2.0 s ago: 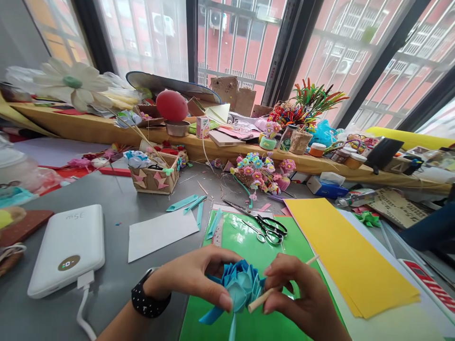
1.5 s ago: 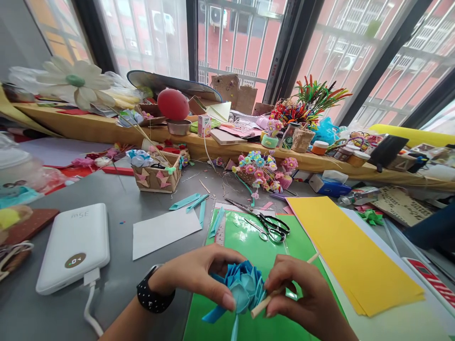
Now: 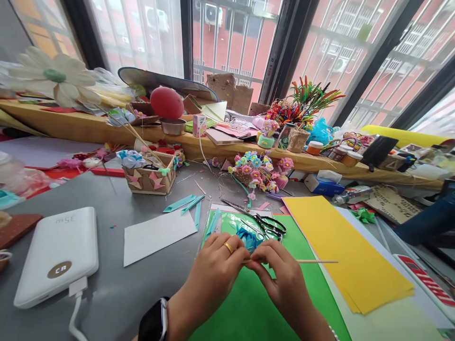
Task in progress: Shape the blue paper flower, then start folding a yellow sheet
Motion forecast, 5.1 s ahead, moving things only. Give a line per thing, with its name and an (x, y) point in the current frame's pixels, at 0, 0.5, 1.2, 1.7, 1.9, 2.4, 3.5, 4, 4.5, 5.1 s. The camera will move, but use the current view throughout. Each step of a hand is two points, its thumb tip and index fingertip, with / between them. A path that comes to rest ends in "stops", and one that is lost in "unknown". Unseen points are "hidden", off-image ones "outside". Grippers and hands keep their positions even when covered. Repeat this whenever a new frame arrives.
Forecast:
blue paper flower: (249, 242) (248, 242) (248, 245) (247, 246) (245, 244) (244, 244) (244, 251) (248, 246) stops
thin wooden stick: (290, 261) (293, 261) (298, 262) (297, 269) (291, 270) (288, 269) (289, 263) (293, 261) (293, 265) (298, 268)
left hand: (248, 255)/(246, 263) (247, 255)/(247, 263) (246, 263)/(248, 266) (245, 258)/(252, 263) (247, 263)/(253, 264) (246, 270)/(252, 267) (239, 240)/(247, 234) (248, 244)/(246, 233) (250, 247)/(242, 232) (250, 248)/(247, 233)
right hand: (252, 259)/(253, 265) (252, 261)/(250, 263) (257, 259)/(252, 264) (256, 259)/(253, 265) (255, 258)/(256, 270) (252, 265)/(252, 267) (257, 272)/(256, 278) (262, 264)/(259, 269) stops

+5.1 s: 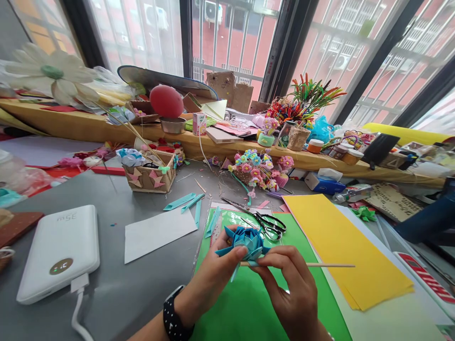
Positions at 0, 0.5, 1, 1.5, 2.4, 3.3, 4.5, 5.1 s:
blue paper flower: (248, 243) (250, 248) (246, 247) (249, 255) (246, 257) (251, 245) (249, 239) (245, 244)
thin wooden stick: (297, 264) (302, 273) (298, 284) (298, 289) (291, 269) (293, 273) (296, 279) (290, 273)
left hand: (249, 245)/(247, 231) (253, 253)/(248, 233) (244, 253)/(246, 229) (249, 275)/(249, 236) (238, 282)/(246, 227) (246, 263)/(244, 220) (247, 255)/(245, 223) (247, 239)/(239, 238)
right hand: (260, 264)/(259, 266) (265, 274)/(260, 283) (269, 270)/(268, 268) (275, 280)/(268, 281) (275, 262)/(270, 257) (267, 262)/(265, 274) (267, 270)/(259, 265) (260, 268)/(251, 263)

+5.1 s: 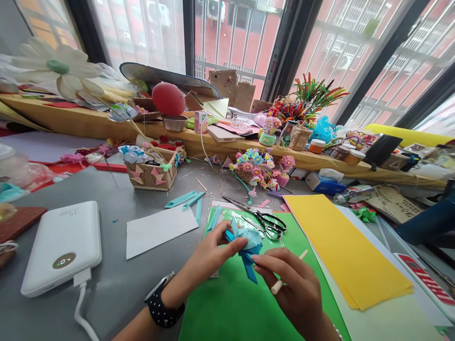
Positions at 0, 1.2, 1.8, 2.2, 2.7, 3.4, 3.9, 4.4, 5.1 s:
blue paper flower: (246, 242) (248, 247) (246, 256) (246, 255) (246, 255) (245, 264) (247, 284) (249, 288) (249, 284)
left hand: (248, 237)/(240, 236) (249, 256)/(254, 249) (246, 253)/(251, 251) (245, 251)/(250, 249) (245, 251)/(248, 249) (244, 250)/(245, 254) (247, 263)/(246, 265) (250, 269)/(248, 269) (247, 265)/(244, 268)
right hand: (260, 266)/(252, 260) (256, 257)/(253, 252) (257, 256)/(252, 256) (257, 258)/(250, 255) (257, 258)/(255, 250) (268, 254)/(252, 246) (259, 262)/(249, 259) (255, 269)/(255, 269) (259, 263)/(255, 266)

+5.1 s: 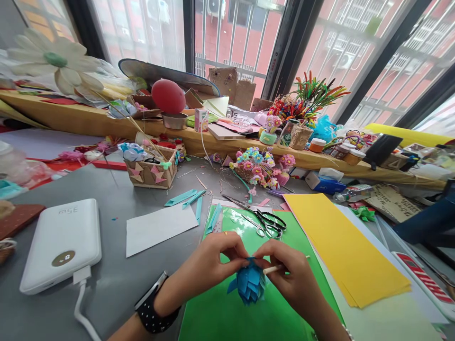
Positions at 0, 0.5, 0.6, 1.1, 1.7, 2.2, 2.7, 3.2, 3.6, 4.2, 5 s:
blue paper flower: (250, 282) (249, 281) (249, 280) (250, 281) (248, 278) (249, 278) (246, 280) (246, 276) (248, 263) (245, 266) (248, 261)
left hand: (248, 263)/(244, 266) (247, 261)/(246, 268) (247, 260)/(245, 267) (247, 263)/(248, 264) (242, 258)/(244, 265) (246, 258)/(247, 264) (244, 261)/(245, 264) (248, 260)/(249, 261) (258, 281)/(259, 250) (256, 284)/(259, 245) (257, 287)/(255, 230)
right hand: (259, 261)/(255, 264) (261, 264)/(254, 266) (262, 263)/(254, 264) (263, 260)/(254, 262) (262, 260)/(250, 261) (263, 260)/(253, 262) (257, 264)/(256, 268) (261, 264)/(259, 267) (266, 255)/(263, 254) (262, 258)/(253, 255) (270, 255)/(260, 255)

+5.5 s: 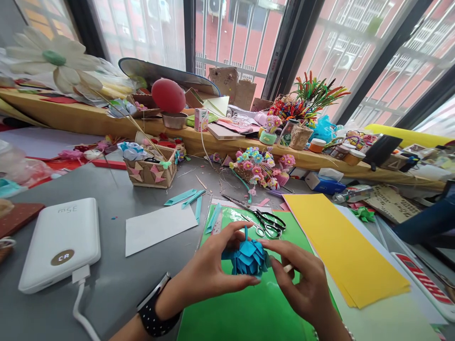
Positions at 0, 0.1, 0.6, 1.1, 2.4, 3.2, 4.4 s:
blue paper flower: (250, 259) (250, 259) (251, 249) (250, 251) (247, 269) (245, 256) (237, 247)
thin wooden stick: (294, 265) (295, 268) (296, 262) (295, 265) (294, 263) (291, 260) (283, 248)
left hand: (259, 284)/(254, 227) (259, 285)/(255, 228) (248, 261)/(245, 226) (243, 229)/(253, 263) (250, 300)/(263, 255) (245, 283)/(258, 237) (237, 270)/(242, 233)
right hand: (276, 263)/(259, 249) (276, 263)/(261, 250) (273, 249)/(265, 241) (266, 257)/(259, 238) (254, 286)/(265, 261) (259, 264)/(261, 265) (263, 247)/(258, 249)

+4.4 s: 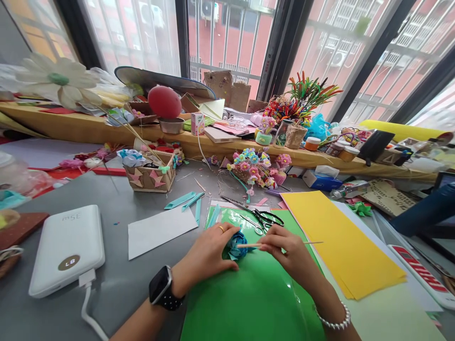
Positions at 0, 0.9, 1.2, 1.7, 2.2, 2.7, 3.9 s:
blue paper flower: (237, 246) (239, 246) (245, 237) (247, 233) (246, 231) (248, 231) (248, 235)
thin wooden stick: (280, 244) (269, 253) (274, 245) (275, 244) (275, 245) (279, 250) (283, 258)
left hand: (237, 268)/(241, 232) (237, 260)/(245, 236) (241, 261)/(245, 224) (245, 248)/(246, 246) (244, 244)/(246, 247) (242, 250)/(251, 248) (241, 249)/(253, 254)
right hand: (260, 244)/(256, 247) (248, 261)/(249, 263) (251, 247)/(252, 251) (253, 244)/(253, 247) (251, 246)/(248, 244) (252, 247)/(253, 251) (249, 250)/(254, 258)

